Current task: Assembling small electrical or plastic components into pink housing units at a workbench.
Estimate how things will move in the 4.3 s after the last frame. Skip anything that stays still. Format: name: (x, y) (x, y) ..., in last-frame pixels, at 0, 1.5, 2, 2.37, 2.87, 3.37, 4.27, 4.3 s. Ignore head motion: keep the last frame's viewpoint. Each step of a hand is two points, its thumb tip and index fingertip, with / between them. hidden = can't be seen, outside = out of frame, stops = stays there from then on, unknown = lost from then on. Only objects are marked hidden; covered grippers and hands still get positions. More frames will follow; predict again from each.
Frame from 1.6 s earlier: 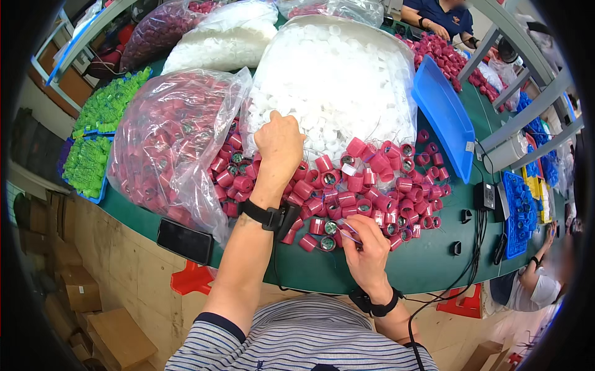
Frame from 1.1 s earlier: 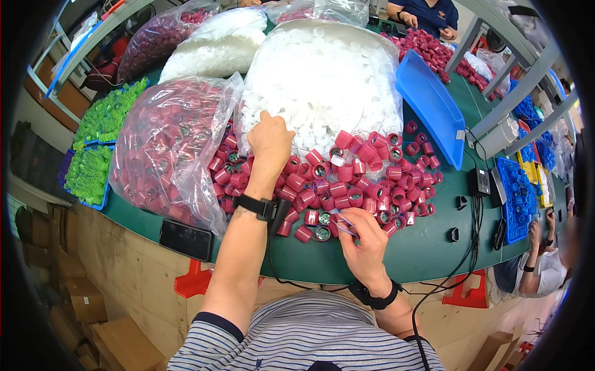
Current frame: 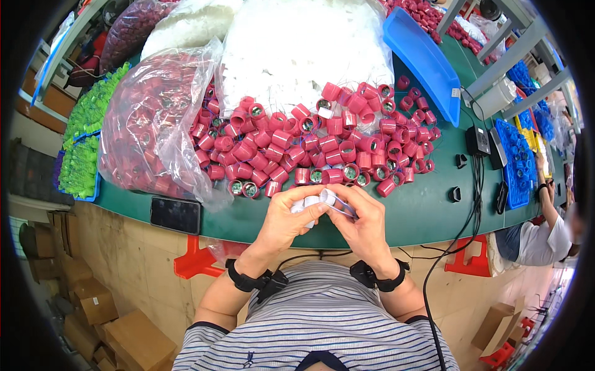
metal tweezers: (343, 208) (335, 223) (388, 211) (396, 217) stops
handful of white plastic caps: (306, 210) (296, 229) (265, 231) (271, 236) (285, 231) stops
white plastic cap: (327, 197) (317, 218) (276, 208) (282, 215) (304, 224) stops
pink cylindrical housing: (295, 195) (295, 195) (295, 195) (295, 195) (315, 224) (315, 227) hidden hidden
left hand: (325, 206)/(326, 189) (308, 218)/(320, 214) (267, 212)/(279, 202) (272, 219)/(284, 210) (299, 228)/(305, 213) (304, 224)/(310, 215) (305, 230)/(313, 222) (304, 230)/(312, 221)
right hand: (328, 209)/(330, 187) (336, 229)/(335, 219) (387, 223)/(391, 203) (357, 223)/(360, 208) (319, 218)/(320, 212) (322, 217)/(321, 203) (319, 212)/(316, 209) (319, 212)/(316, 209)

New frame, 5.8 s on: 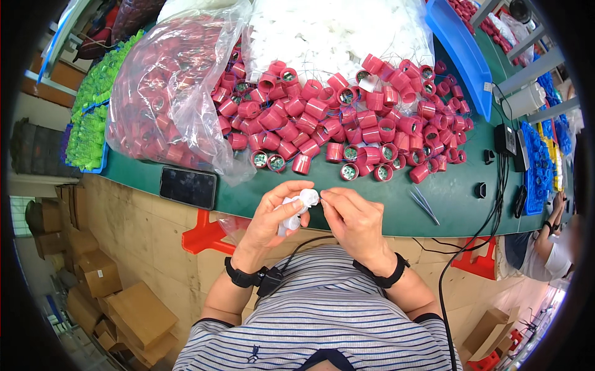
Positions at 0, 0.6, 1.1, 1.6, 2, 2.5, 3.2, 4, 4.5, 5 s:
handful of white plastic caps: (292, 213) (290, 215) (289, 214) (296, 210) (298, 206) (302, 205) (307, 206) (299, 207) (302, 208) (303, 211)
white plastic cap: (310, 197) (309, 200) (311, 203) (320, 206) (322, 204) (326, 203) (328, 197) (320, 206) (326, 204) (328, 206)
left hand: (299, 201)/(310, 184) (296, 202)/(309, 191) (302, 206)/(311, 194) (315, 214)/(317, 200) (318, 212)/(316, 198) (323, 210)/(321, 196) (326, 207)/(327, 188) (320, 215)/(315, 200) (323, 213)/(319, 197) (323, 212)/(322, 199)
right hand: (326, 201)/(326, 194) (323, 201)/(323, 197) (325, 205)/(324, 198) (332, 211)/(334, 186) (337, 210)/(340, 189) (336, 206)/(338, 196) (338, 201)/(339, 190) (334, 209)/(335, 200) stops

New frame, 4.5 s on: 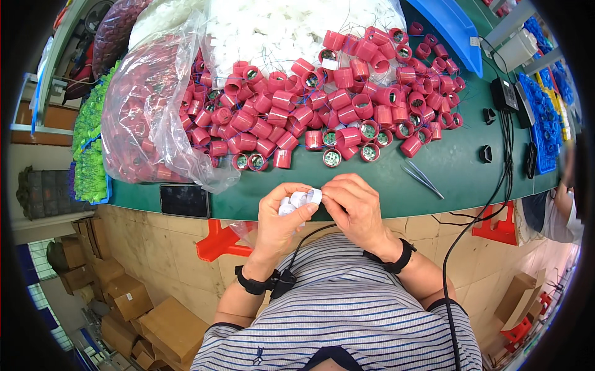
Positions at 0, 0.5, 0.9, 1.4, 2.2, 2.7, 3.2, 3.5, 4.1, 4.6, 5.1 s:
handful of white plastic caps: (292, 203) (293, 206) (288, 209) (288, 216) (287, 213) (297, 216) (315, 217) (294, 215) (328, 213) (326, 214) (322, 215)
white plastic cap: (315, 196) (317, 197) (306, 198) (306, 198) (307, 201) (318, 205) (334, 208) (340, 204) (349, 203) (351, 207) (349, 210)
left hand: (313, 205)/(307, 189) (313, 204)/(311, 191) (300, 202)/(303, 193) (294, 199)/(302, 194) (298, 200)/(305, 196) (319, 210)/(311, 200) (334, 216)/(324, 201) (317, 215)/(315, 196) (339, 214)/(338, 193) (341, 219)/(341, 198) (337, 221)/(340, 200)
right hand: (325, 196)/(325, 191) (325, 195)/(325, 189) (326, 199)/(324, 188) (322, 199)/(323, 196) (320, 201)/(323, 199) (328, 205)/(327, 194) (339, 218)/(332, 195) (338, 214)/(339, 193) (347, 215)/(346, 193) (348, 219)/(346, 198) (351, 222)/(341, 202)

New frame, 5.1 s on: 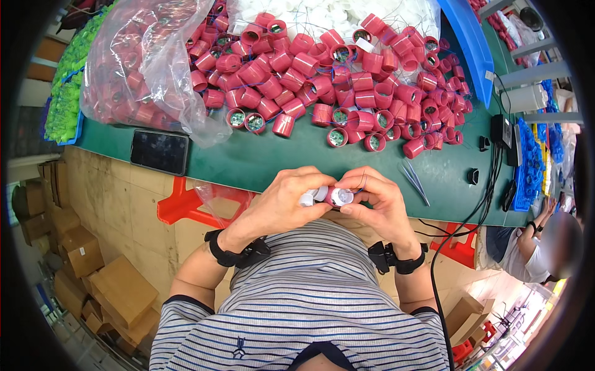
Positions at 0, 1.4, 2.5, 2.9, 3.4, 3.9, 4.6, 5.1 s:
handful of white plastic caps: (312, 196) (303, 184) (303, 179) (306, 173) (308, 180) (314, 195) (237, 207) (197, 212)
white plastic cap: (343, 197) (335, 186) hidden hidden (338, 173) hidden hidden hidden
pink cylindrical housing: (336, 197) (331, 180) (322, 177) (324, 174) (338, 173) (336, 178) (303, 210) hidden
left hand: (328, 206)/(335, 184) (330, 192)/(331, 176) (323, 181)/(324, 171) (325, 174)/(324, 165) (330, 184)/(334, 163) (330, 194)/(334, 167) (296, 222)/(288, 202) (211, 205)/(205, 197)
right hand: (342, 209)/(338, 187) (336, 196)/(339, 168) (325, 196)/(330, 169) (325, 191)/(330, 169) (338, 182)/(341, 158) (339, 180)/(336, 161) (300, 213)/(291, 182) (345, 169)/(344, 157)

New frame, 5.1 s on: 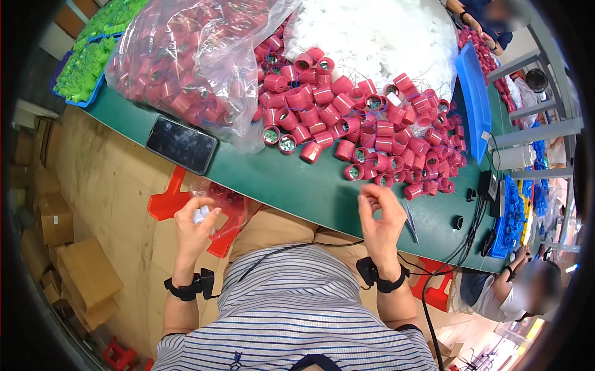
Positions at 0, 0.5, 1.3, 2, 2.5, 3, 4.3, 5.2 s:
handful of white plastic caps: (201, 214) (294, 208) (321, 199) (315, 205) (311, 200) stops
pink cylindrical housing: (353, 172) (352, 197) hidden hidden (361, 208) (358, 210) (354, 208) (352, 209)
left hand: (217, 211)/(213, 201) (313, 207)/(318, 202) (342, 198)/(337, 191) (328, 187)/(331, 188) (319, 183)/(333, 172) (318, 184)/(331, 178) (325, 189)/(332, 179) (318, 184)/(329, 185)
right hand: (354, 199)/(356, 189) (359, 210)/(362, 197) (338, 201)/(341, 192) (343, 196)/(346, 192) (342, 197)/(344, 194) (339, 198)/(344, 196) stops

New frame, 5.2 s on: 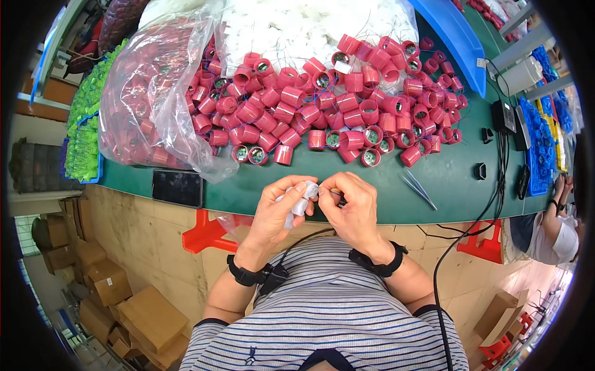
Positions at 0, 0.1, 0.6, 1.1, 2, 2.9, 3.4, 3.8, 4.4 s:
handful of white plastic caps: (297, 202) (298, 203) (298, 201) (295, 197) (300, 199) (303, 206) (301, 202) (300, 203) (317, 211)
pink cylindrical housing: (340, 198) (340, 199) (341, 197) (347, 200) hidden hidden hidden (331, 206) (338, 207)
left hand: (300, 184)/(315, 180) (301, 185)/(314, 180) (306, 186)/(315, 180) (313, 190)/(312, 178) (318, 195)/(316, 185) (307, 189)/(319, 191) (319, 199)/(319, 193) (320, 201)/(318, 194) (333, 209)/(323, 195)
right hand: (323, 191)/(328, 191) (324, 191)/(328, 191) (324, 190)/(328, 190) (331, 193)/(334, 185) (336, 195)/(334, 183) (329, 198)/(332, 195) (329, 198)/(332, 196) (333, 201)/(336, 192) (340, 211)/(339, 187)

